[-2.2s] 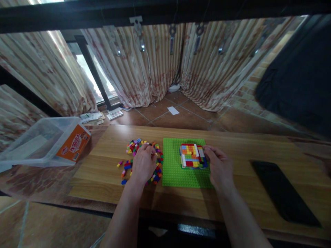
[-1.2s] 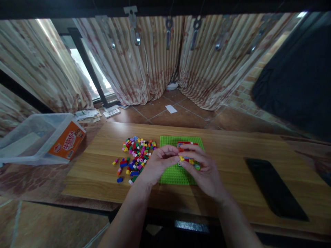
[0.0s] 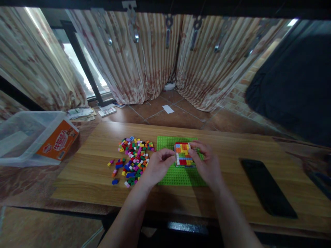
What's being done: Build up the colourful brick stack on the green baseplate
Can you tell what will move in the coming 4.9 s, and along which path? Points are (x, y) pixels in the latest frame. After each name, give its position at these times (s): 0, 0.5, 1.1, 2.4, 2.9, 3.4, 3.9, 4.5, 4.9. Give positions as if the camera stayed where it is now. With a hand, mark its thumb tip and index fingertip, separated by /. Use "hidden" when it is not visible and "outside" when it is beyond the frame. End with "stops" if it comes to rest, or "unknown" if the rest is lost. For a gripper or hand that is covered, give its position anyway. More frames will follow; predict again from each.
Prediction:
small orange-yellow brick: hidden hidden hidden (153, 174) (171, 165) (190, 155) (189, 152) stops
left hand: (178, 158)/(178, 158) (178, 159)/(178, 158) (171, 155)/(170, 153) (140, 143)/(140, 143) (142, 143)/(142, 142) (145, 143)/(144, 142) stops
right hand: (190, 150)/(189, 145) (187, 147)/(187, 143) (201, 143)/(197, 141) (154, 177)/(149, 174) (160, 166)/(156, 165) (192, 154)/(191, 155) (190, 152)/(188, 153) (192, 149)/(193, 145) (190, 150)/(191, 144)

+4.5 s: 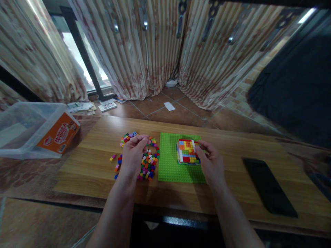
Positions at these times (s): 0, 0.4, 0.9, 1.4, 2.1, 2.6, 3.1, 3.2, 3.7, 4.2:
small blue brick: hidden hidden hidden hidden (151, 176) (150, 173) (150, 167) (158, 161) (193, 150) (187, 150)
left hand: (150, 138)/(149, 138) (149, 139)/(149, 138) (153, 139)/(150, 138) (148, 138)/(145, 138) (127, 138)/(126, 137) (126, 138)/(126, 137) (130, 137)/(128, 137) (130, 137)/(128, 138) (133, 137)/(131, 137) (134, 137)/(132, 137)
right hand: (196, 146)/(196, 142) (193, 147)/(194, 141) (197, 145)/(195, 141) (202, 145)/(201, 140) (148, 183)/(147, 176) (151, 174)/(147, 173) (151, 167)/(147, 168) (160, 162)/(155, 162) (197, 151)/(194, 149) (189, 151)/(185, 150)

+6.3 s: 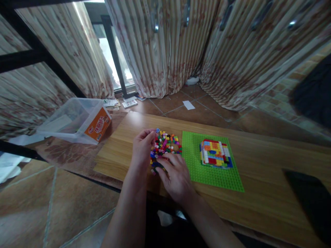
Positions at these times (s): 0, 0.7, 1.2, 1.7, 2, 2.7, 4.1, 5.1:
blue brick: (155, 165) (169, 160) (213, 154) (209, 153) (208, 153) hidden (211, 157) (211, 157)
left hand: (158, 133)/(156, 132) (158, 132)/(155, 132) (161, 133)/(159, 133) (164, 133)/(162, 134) (163, 134)/(162, 134) (164, 134)/(162, 133) (156, 132)/(155, 132) (123, 129)/(125, 130)
right hand: (158, 167)/(156, 161) (168, 160)/(165, 160) (215, 159)/(215, 157) (209, 155)/(209, 155) (211, 154)/(208, 154) (211, 154)/(207, 154) (184, 168)/(180, 165) (141, 172)/(140, 169)

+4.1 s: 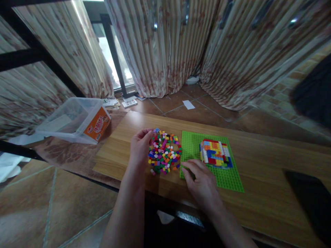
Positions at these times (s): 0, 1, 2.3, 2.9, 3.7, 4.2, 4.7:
blue brick: hidden (143, 169) hidden hidden (152, 157) (158, 148) (168, 147)
left hand: (155, 132)/(154, 132) (122, 129)/(124, 130) (126, 129)/(126, 130) (137, 138)/(137, 138) (143, 156)/(150, 153) (157, 150)/(163, 148) (169, 150)/(168, 154)
right hand: (183, 168)/(179, 165) (140, 172)/(139, 169) (153, 172)/(149, 173) (146, 164)/(144, 162) (154, 159)/(153, 157) (161, 151)/(159, 151) (170, 148)/(165, 149)

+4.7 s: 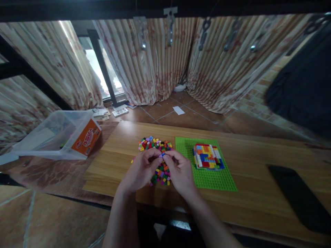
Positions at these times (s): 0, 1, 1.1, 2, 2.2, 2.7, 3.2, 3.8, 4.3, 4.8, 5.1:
blue brick: (163, 155) (214, 155) (211, 157) stops
long blue brick: (141, 165) (141, 165) (141, 165) (141, 165) (141, 165) (141, 165) (141, 165) (141, 165) (140, 162) (139, 152) (160, 147)
left hand: (165, 159)/(164, 162) (158, 158)/(157, 161) (158, 158)/(157, 160) (161, 153)/(157, 155) (159, 153)/(156, 154) (156, 153)/(153, 154) (149, 151)/(147, 153) (140, 164)/(142, 162) (142, 166)/(144, 161) (141, 154)/(143, 154) (164, 154)/(161, 153)
right hand: (165, 156)/(161, 158) (220, 157)/(214, 154) (218, 159)/(212, 156) (217, 156)/(214, 151) (210, 154)/(210, 149) (209, 154)/(210, 148) (231, 150)/(225, 149) (226, 152)/(223, 152) (225, 151)/(221, 152) (227, 150)/(223, 150) (196, 155)/(194, 152)

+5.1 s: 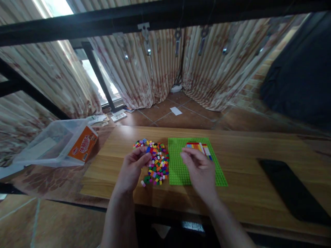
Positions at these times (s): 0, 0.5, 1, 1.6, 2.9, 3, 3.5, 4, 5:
long blue brick: (148, 149) (165, 158) (163, 159) (160, 161) (169, 159) (179, 157) (193, 156) (195, 155) hidden
small red brick: (152, 150) (170, 157) (163, 163) hidden hidden hidden hidden hidden hidden
left hand: (153, 155)/(151, 155) (172, 162)/(171, 165) (157, 161)/(155, 165) (166, 165)/(163, 169) (169, 158)/(172, 163) (173, 157)/(175, 158) (191, 166)/(198, 158) (192, 170)/(196, 155) (189, 172)/(190, 157)
right hand: (183, 154)/(182, 152) (170, 157)/(169, 158) (163, 161)/(161, 163) (162, 159)/(160, 159) (170, 163)/(166, 157) (179, 160)/(176, 155) (191, 157)/(188, 152) (193, 156)/(190, 150) (192, 152)/(193, 149)

